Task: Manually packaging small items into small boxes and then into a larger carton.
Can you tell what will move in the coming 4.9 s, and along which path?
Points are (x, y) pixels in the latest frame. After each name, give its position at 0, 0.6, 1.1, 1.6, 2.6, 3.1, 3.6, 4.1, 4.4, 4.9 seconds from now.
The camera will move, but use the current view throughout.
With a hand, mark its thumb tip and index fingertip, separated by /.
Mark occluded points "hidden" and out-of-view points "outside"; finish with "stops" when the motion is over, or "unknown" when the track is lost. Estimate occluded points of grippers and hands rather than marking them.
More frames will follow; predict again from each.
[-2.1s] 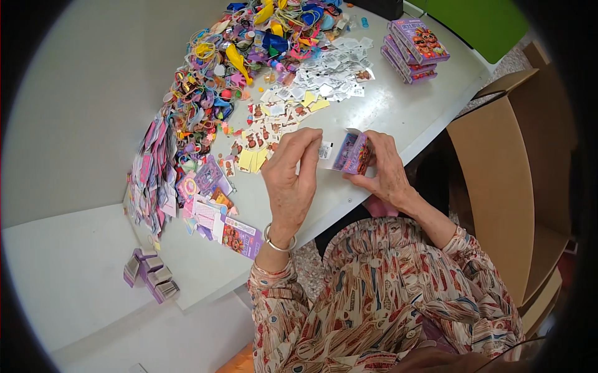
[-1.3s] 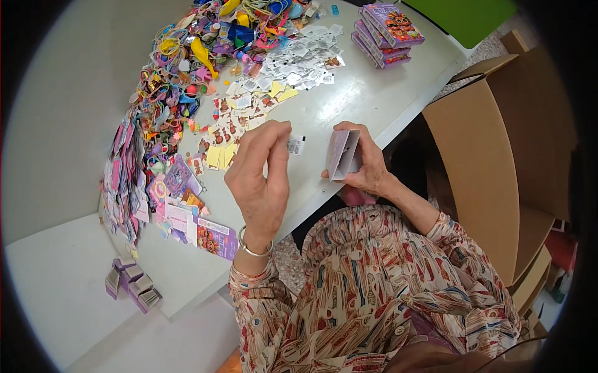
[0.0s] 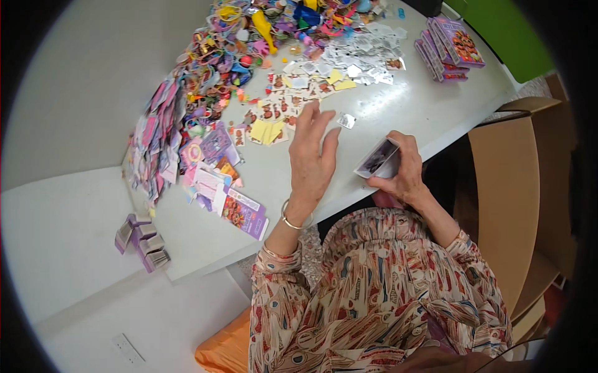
purple printed small box: (379, 160) (373, 148) (369, 146) (368, 146) (369, 152) (373, 149) (372, 154) (372, 159) (370, 166) (374, 160)
left hand: (330, 130)/(327, 114) (257, 129)/(251, 126) (270, 120)/(271, 113) (345, 146)/(348, 133) (362, 161)/(361, 139) (362, 150)/(362, 133) (355, 143)/(355, 132) (356, 151)/(354, 140) (356, 149)/(352, 144) (359, 151)/(359, 137)
right hand: (366, 179)/(389, 136) (366, 166)/(386, 128) (362, 165)/(384, 130) (361, 164)/(384, 126) (361, 166)/(375, 127) (360, 164)/(377, 117) (365, 171)/(380, 122) (364, 175)/(382, 125) (366, 182)/(376, 134) (368, 176)/(380, 126)

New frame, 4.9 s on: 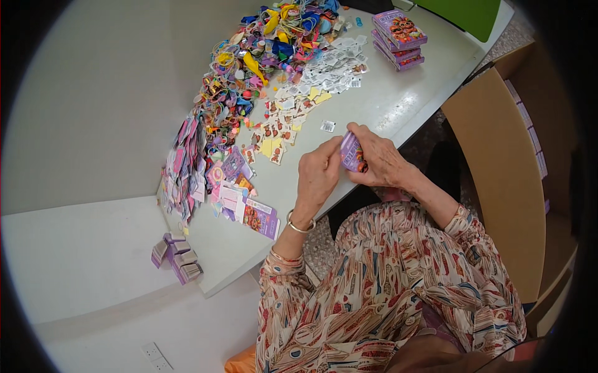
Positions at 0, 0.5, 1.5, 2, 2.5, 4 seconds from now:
purple printed small box: (353, 154) (355, 152) (356, 142) (384, 13) (397, 20) (397, 20)
purple printed small box: (259, 218) (259, 218) (259, 218) (259, 218) (263, 217) (258, 204)
left hand: (339, 150)/(338, 138) (338, 157)/(338, 148) (344, 146)/(341, 135) (350, 173)/(340, 153) (284, 227)/(250, 208) (265, 212)/(245, 213)
right hand: (354, 170)/(351, 124) (357, 168)/(352, 124) (353, 156)/(358, 113) (379, 21)/outside (383, 18)/outside (282, 227)/(275, 196)

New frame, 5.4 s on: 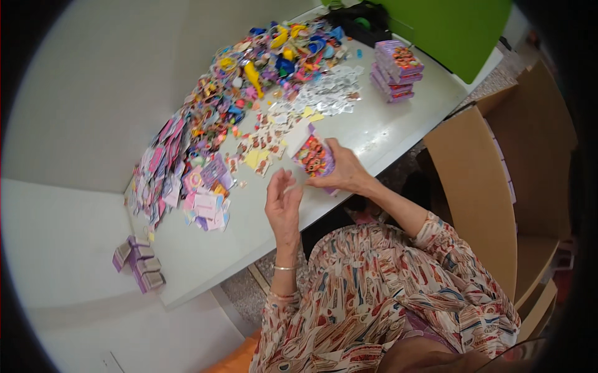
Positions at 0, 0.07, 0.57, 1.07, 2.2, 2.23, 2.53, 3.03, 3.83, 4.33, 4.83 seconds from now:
purple printed small box: (314, 158) (316, 159) (324, 180) (334, 193) (338, 197) (337, 197) (341, 197) (342, 196) (336, 161) (330, 163) (325, 173)
small cartoon sticker: hidden hidden hidden hidden hidden hidden hidden hidden (259, 167) (292, 161) (317, 158)
left hand: (300, 188)/(284, 170) (302, 186)/(279, 165) (313, 185)/(295, 161) (322, 202)/(312, 165) (313, 188)/(314, 180) (313, 189)/(314, 181) (319, 203)/(320, 183) (321, 199)/(316, 183) (261, 169)/(253, 169) (284, 163)/(285, 161) (305, 172)/(304, 167)
right hand: (309, 181)/(324, 149) (313, 184)/(327, 151) (324, 197)/(318, 173) (338, 214)/(334, 192) (339, 217)/(340, 193) (339, 218)/(340, 193) (341, 216)/(342, 192) (340, 210)/(342, 188) (348, 180)/(346, 141) (348, 180)/(338, 145) (346, 188)/(332, 152)

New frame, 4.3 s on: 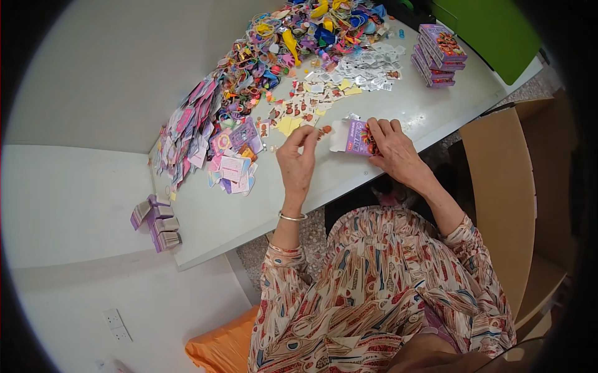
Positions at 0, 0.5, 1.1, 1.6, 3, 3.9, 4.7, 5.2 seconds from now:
purple printed small box: (363, 138) (357, 147) (399, 131) (394, 134) (392, 125) (391, 125) (368, 131) (361, 128)
small cartoon sticker: (323, 131) (349, 132) (376, 132) (370, 136) (369, 121) (367, 121) (342, 129) hidden
left hand: (315, 133)/(316, 131) (336, 145)/(335, 140) (351, 121)/(347, 117) (369, 126)/(371, 120) (350, 78)/(349, 76) (347, 84)/(345, 83) (303, 118)/(304, 112) (251, 132)/(233, 133)
right hand: (378, 159)/(372, 121) (376, 167)/(365, 128) (412, 153)/(412, 120) (405, 158)/(406, 121) (399, 149)/(407, 116) (398, 149)/(408, 119) (375, 156)/(380, 117) (362, 152)/(373, 112)

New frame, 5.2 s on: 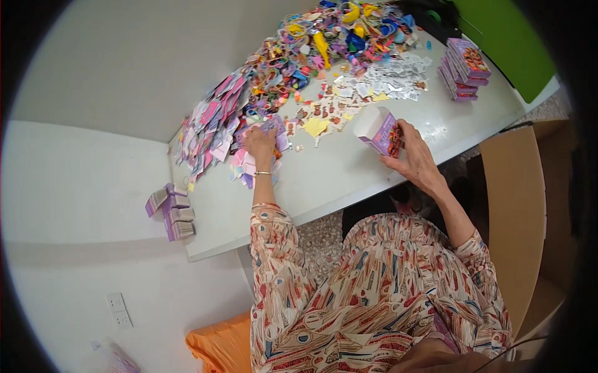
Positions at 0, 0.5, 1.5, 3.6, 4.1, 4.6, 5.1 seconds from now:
purple picture card: (273, 128) (310, 111) hidden hidden hidden hidden hidden
yellow balloon: (321, 47) (321, 47) (321, 47) (320, 47) (364, 106) (381, 114) (381, 117)
left hand: (274, 131)/(256, 131) (282, 110)/(281, 108) (381, 140)/(386, 124) (312, 60)/(309, 58) (338, 105)/(346, 97) (365, 115)/(368, 109) (369, 119)/(369, 119)

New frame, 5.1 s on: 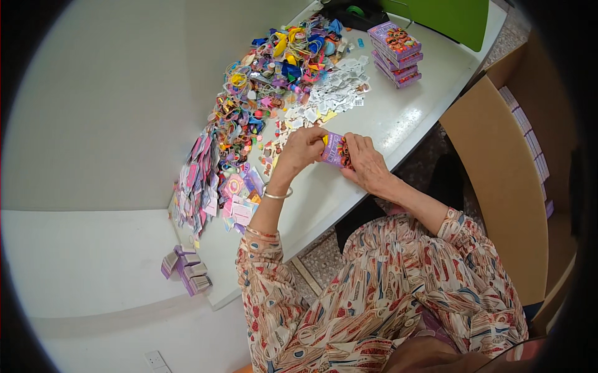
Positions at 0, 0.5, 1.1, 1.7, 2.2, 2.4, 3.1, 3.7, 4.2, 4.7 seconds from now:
purple printed small box: (336, 150) (338, 151) (342, 151) (351, 157) (352, 157) (348, 158) (353, 158) (353, 156) (353, 163) (355, 162)
yellow balloon: (325, 140) (325, 140) (324, 139) (340, 141) (343, 145) (341, 147) (344, 146) hidden hidden hidden
left hand: (324, 142)/(325, 141) (322, 141)/(320, 135) (328, 161)/(313, 143) (341, 161)/(333, 139) (341, 164)/(337, 143) (339, 165)/(331, 148) (345, 168)/(344, 148) (349, 159)/(346, 146) (339, 158)/(339, 148) (351, 171)/(344, 147)
right hand: (347, 171)/(347, 137) (346, 170)/(347, 136) (344, 171)/(353, 131) (352, 176)/(347, 133) (352, 170)/(348, 138) (353, 171)/(347, 139) stops

